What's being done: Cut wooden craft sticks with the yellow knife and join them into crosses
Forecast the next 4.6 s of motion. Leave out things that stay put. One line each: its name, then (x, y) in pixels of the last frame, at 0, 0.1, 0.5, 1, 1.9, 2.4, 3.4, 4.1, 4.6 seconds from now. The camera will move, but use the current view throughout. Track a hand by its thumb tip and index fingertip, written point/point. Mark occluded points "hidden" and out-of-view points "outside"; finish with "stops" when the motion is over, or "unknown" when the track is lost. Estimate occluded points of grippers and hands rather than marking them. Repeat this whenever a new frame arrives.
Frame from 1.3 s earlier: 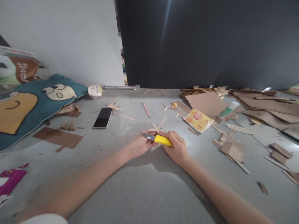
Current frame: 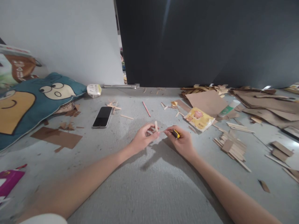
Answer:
yellow and black utility knife: (174, 133) (173, 134) (169, 131) (160, 133) (156, 130) stops
wooden craft stick cross: (156, 128) (155, 129) (152, 129) (146, 122) (144, 122) (144, 121) (143, 121) stops
left hand: (162, 134)/(159, 131) (162, 133)/(159, 133) (160, 131)/(156, 132) (152, 122)/(149, 123) (149, 122)/(147, 124) (150, 123)/(147, 124) (150, 121)/(146, 123) (148, 121)/(146, 122) (148, 121)/(145, 123)
right hand: (165, 131)/(165, 133) (164, 132)/(164, 134) (164, 132)/(165, 126) (159, 137)/(156, 128) (158, 136)/(154, 126) (159, 136)/(154, 127) (158, 135)/(153, 126) stops

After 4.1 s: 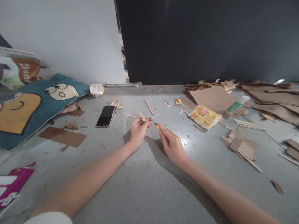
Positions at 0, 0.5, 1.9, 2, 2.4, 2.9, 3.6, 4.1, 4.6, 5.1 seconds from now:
yellow and black utility knife: (158, 128) (158, 128) (175, 123) (175, 123) (174, 124) (177, 122) (175, 125) (169, 129) (183, 123) (164, 130)
wooden craft stick cross: (144, 119) (144, 120) (155, 131) (155, 131) (154, 131) (158, 132) (162, 141) (161, 143) (156, 122) (155, 121)
left hand: (151, 120)/(149, 121) (150, 120)/(148, 121) (161, 132)/(158, 135) (160, 131)/(158, 134) (160, 130)/(156, 135) (164, 140)/(163, 129) (165, 138)/(163, 142) (164, 138)/(163, 140) (152, 121)/(151, 124) (148, 123)/(147, 130)
right hand: (161, 134)/(156, 125) (160, 134)/(155, 125) (169, 126)/(168, 133) (168, 126)/(168, 133) (168, 128)/(167, 133) (170, 126)/(170, 132) (168, 128)/(169, 134) (164, 131)/(165, 137) (176, 126)/(179, 123) (163, 135)/(161, 126)

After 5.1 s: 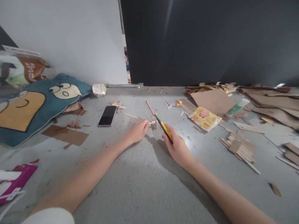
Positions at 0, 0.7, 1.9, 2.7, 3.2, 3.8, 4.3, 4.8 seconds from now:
yellow and black utility knife: (165, 130) (159, 133) stops
right hand: (164, 135)/(162, 127) (160, 137)/(156, 124) (160, 139)/(155, 126) (159, 140)/(156, 125) stops

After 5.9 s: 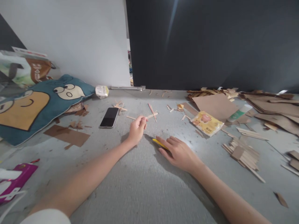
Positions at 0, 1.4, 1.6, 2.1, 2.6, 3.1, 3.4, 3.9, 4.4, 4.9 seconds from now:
yellow and black utility knife: (158, 143) (169, 133) (167, 136) (163, 137) (162, 137) stops
wooden craft stick cross: (153, 115) (153, 116) (157, 120) (158, 120) (160, 122) (160, 121) (160, 121) (160, 122) (161, 124) (160, 124)
left hand: (146, 117)/(147, 123) (145, 118)/(146, 125) (150, 122)/(149, 128) (151, 122)/(150, 129) (153, 124)/(151, 131) (153, 124)/(150, 131) (153, 124)/(150, 131) (153, 124)/(151, 132) stops
right hand: (161, 147)/(157, 137) (167, 141)/(166, 128) (166, 142)/(165, 127) (163, 145)/(162, 129) (163, 144)/(161, 129) (163, 145)/(162, 130) (163, 145)/(161, 130) (161, 146)/(160, 131) stops

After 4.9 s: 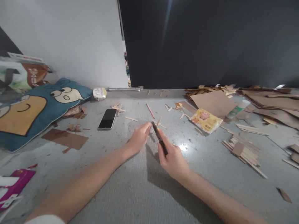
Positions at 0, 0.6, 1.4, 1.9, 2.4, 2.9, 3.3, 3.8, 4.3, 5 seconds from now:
yellow and black utility knife: (160, 138) (159, 138) (159, 139) (160, 139) (159, 140) (163, 137) (162, 139) (158, 139) (167, 141) (167, 141)
wooden craft stick cross: (159, 124) (159, 123) (158, 122) (159, 125) (158, 124) (158, 122) (158, 121) (150, 116) (159, 124) (167, 134)
left hand: (153, 126)/(151, 133) (153, 125)/(150, 133) (152, 124)/(151, 132) (154, 125)/(151, 133) (152, 124)/(150, 132) (150, 122)/(148, 130) (151, 122)/(149, 131) (144, 117)/(144, 124) (152, 123)/(148, 131) (159, 131)/(154, 138)
right hand: (159, 146)/(158, 130) (160, 145)/(158, 129) (160, 147)/(157, 130) (160, 146)/(158, 130) (160, 147)/(157, 131) (163, 146)/(161, 129) (163, 147)/(160, 130) (161, 148)/(155, 135) (166, 134)/(166, 124) (169, 135)/(166, 132)

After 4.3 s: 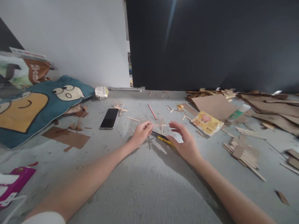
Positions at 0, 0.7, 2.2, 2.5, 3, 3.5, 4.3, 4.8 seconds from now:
wooden craft stick cross: (162, 125) (170, 135) (168, 138) (168, 137) (168, 136) (168, 137) (165, 135) (166, 132)
left hand: (154, 124)/(151, 131) (162, 131)/(156, 139) (167, 134)/(161, 142) (168, 134)/(160, 141) (168, 134)/(161, 142) (167, 135)/(162, 143) (163, 133)/(162, 140) (167, 131)/(166, 134)
right hand: (168, 135)/(169, 125) (171, 135)/(168, 133) (171, 140)/(166, 137) (172, 140)/(166, 136) (173, 139)/(167, 137) (173, 139)/(166, 137) (174, 136)/(171, 132) (174, 138)/(171, 137)

